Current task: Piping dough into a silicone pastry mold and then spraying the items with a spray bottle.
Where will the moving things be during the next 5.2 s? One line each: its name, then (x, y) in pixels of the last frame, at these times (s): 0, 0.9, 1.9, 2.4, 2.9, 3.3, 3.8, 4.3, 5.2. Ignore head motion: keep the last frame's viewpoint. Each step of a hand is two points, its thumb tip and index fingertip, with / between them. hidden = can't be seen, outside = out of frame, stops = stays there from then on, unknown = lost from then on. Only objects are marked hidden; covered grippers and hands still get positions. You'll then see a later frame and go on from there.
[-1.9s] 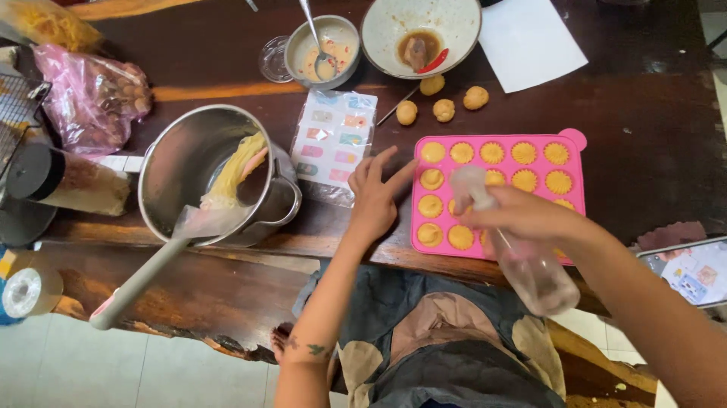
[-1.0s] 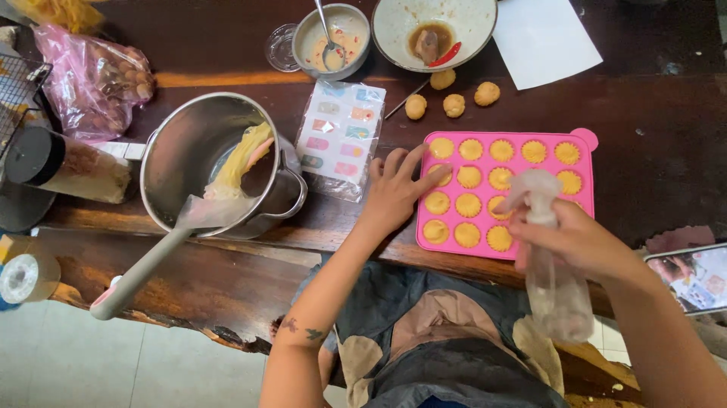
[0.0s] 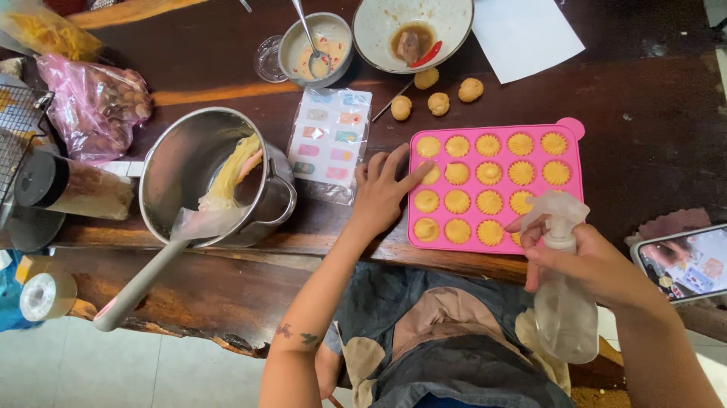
clear plastic spray bottle: (562, 282) (563, 286) (563, 286) (497, 248) (506, 263) (538, 295) (541, 298) (540, 301) (490, 301)
left hand: (396, 190)/(430, 164) (391, 193)/(429, 173) (399, 188)/(437, 165) (378, 210)/(407, 183) (393, 216)/(427, 193) (398, 215)/(431, 197) (397, 218)/(429, 198) (393, 222)/(430, 202) (393, 249)/(425, 225)
right hand: (533, 250)/(520, 237) (534, 253)/(519, 243) (531, 253)/(515, 238) (443, 215)/(456, 223) (454, 227)/(459, 224) (498, 256)/(494, 252) (506, 265)/(499, 256) (504, 268)/(504, 269) (448, 270)/(448, 263)

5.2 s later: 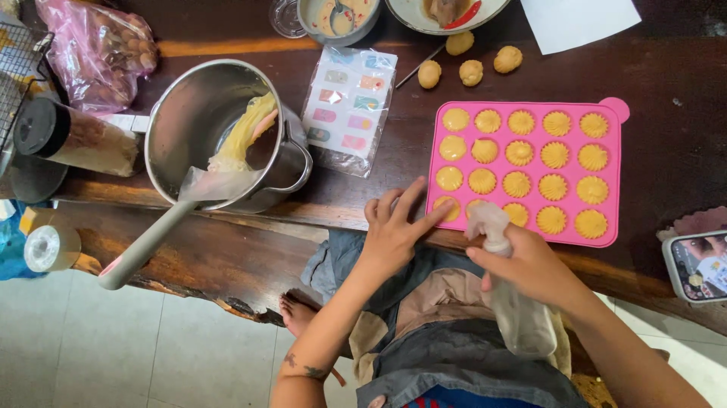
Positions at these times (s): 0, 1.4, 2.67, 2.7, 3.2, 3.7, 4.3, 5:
clear plastic spray bottle: (513, 287) (547, 302) (550, 305) (550, 306) (546, 305) (528, 297) (536, 299) (539, 292)
left hand: (411, 226)/(447, 203) (407, 231)/(437, 201) (453, 248)/(461, 206) (454, 250)/(461, 207) (446, 263)/(440, 215) (463, 262)/(454, 211) (484, 265)/(473, 206) (487, 259)/(475, 200)
right hand: (471, 252)/(469, 244) (514, 269)/(508, 255) (515, 275)/(507, 255) (515, 275)/(507, 255) (513, 275)/(506, 259) (492, 260)/(494, 256) (497, 267)/(498, 254) (502, 258)/(500, 248)

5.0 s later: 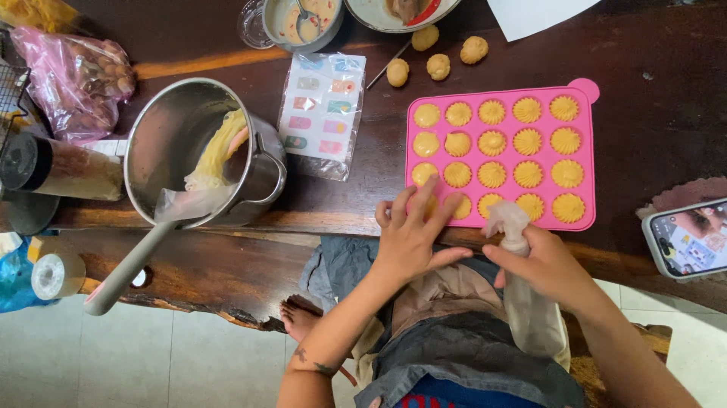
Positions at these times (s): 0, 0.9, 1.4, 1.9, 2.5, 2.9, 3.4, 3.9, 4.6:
clear plastic spray bottle: (526, 281) (523, 240) (522, 243) (527, 259) (536, 280) (537, 284) (536, 283) (526, 225) (537, 224)
left hand: (472, 252)/(455, 194) (465, 216)/(441, 158) (468, 217)/(444, 158) (473, 222)/(454, 163) (474, 236)/(450, 174) (486, 252)/(472, 188) (476, 236)/(455, 174) (470, 227)/(449, 165) (475, 184)/(450, 124)
right hand: (488, 249)/(486, 240) (476, 202)/(486, 202) (477, 207)/(487, 206) (487, 223)/(489, 212) (504, 249)/(512, 247) (506, 254)/(510, 248) (505, 252)/(510, 248) (486, 184)/(494, 175) (500, 185)/(502, 175)

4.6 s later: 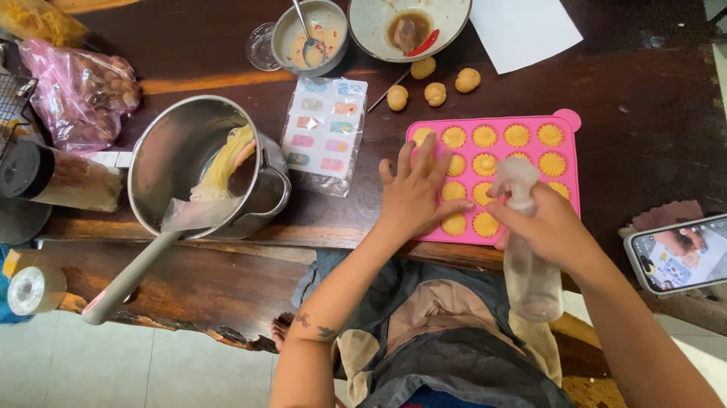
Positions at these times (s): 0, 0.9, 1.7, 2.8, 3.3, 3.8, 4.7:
clear plastic spray bottle: (528, 244) (542, 274) (544, 255) (554, 281) (550, 290) (551, 291) (531, 295)
left hand: (469, 207)/(446, 151) (463, 195)/(446, 139) (466, 197)/(452, 139) (485, 224)/(485, 166) (482, 221)/(477, 162) (480, 216)/(475, 159) (472, 217)/(470, 158)
right hand: (493, 207)/(494, 198) (512, 235)/(512, 225) (511, 216)/(513, 210) (527, 245)/(527, 233) (524, 255)/(524, 243) (524, 257)/(521, 244) (497, 259)/(498, 242)

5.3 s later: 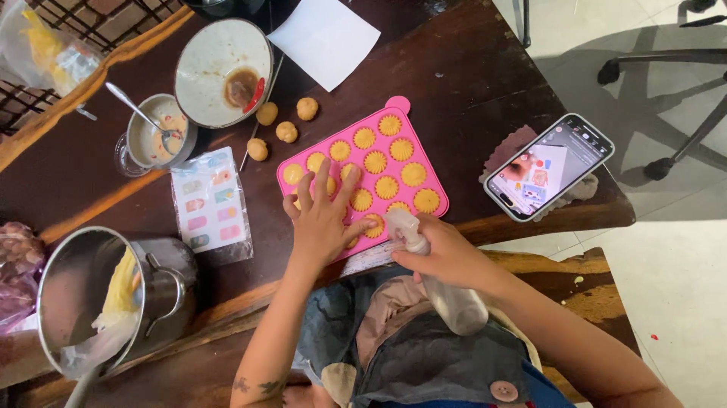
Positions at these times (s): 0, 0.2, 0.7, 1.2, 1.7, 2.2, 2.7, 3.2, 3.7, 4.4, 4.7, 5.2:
clear plastic spray bottle: (438, 275) (445, 270) (438, 246) (448, 252) (466, 257) (457, 270) (446, 274) (473, 270) (472, 272) (486, 268) (484, 267) (482, 263)
left hand: (376, 222)/(355, 173) (372, 227)/(346, 173) (384, 248)/(353, 192) (395, 244)/(367, 188) (396, 244)/(372, 190) (388, 255)/(358, 198) (395, 268)/(367, 209) (401, 272)/(381, 215) (423, 265)/(403, 205) (448, 262)/(432, 195) (450, 260)/(438, 195) (445, 252)/(429, 186)
right hand: (395, 255)/(396, 239) (403, 250)/(405, 233) (398, 222)/(406, 225) (413, 231)/(413, 218) (434, 234)/(437, 225) (418, 250)/(419, 237) (406, 250)/(411, 245) (438, 244)/(441, 236) (439, 248)/(441, 237) (457, 238)/(462, 229) (455, 239)/(461, 222) (454, 236)/(460, 218)

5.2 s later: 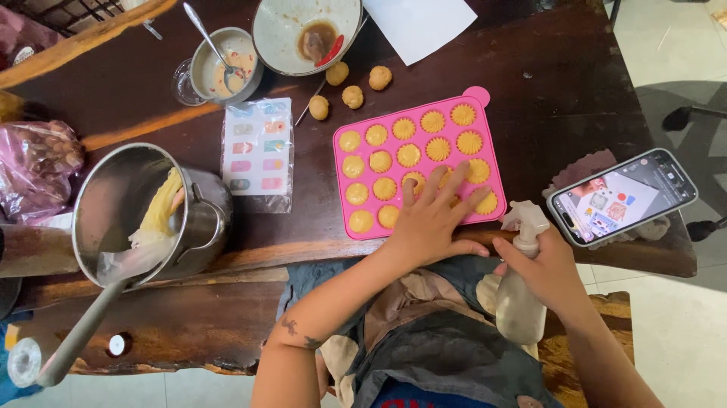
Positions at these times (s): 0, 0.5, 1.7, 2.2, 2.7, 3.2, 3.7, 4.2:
clear plastic spray bottle: (523, 275) (522, 250) (525, 271) (536, 208) (532, 183) (541, 225) (505, 181) (520, 221)
left hand: (488, 257)/(488, 187) (479, 233)/(463, 160) (490, 195)/(480, 133) (470, 182)/(455, 116) (482, 169)/(467, 103) (465, 162)/(441, 99) (450, 175)/(430, 113) (453, 177)/(439, 118)
right hand: (499, 243)/(507, 226) (494, 208)/(501, 207) (497, 238)/(502, 224) (499, 172)/(498, 171) (493, 146)/(493, 142) (510, 185)/(507, 179) (461, 146)/(465, 149) (481, 187)/(480, 180)

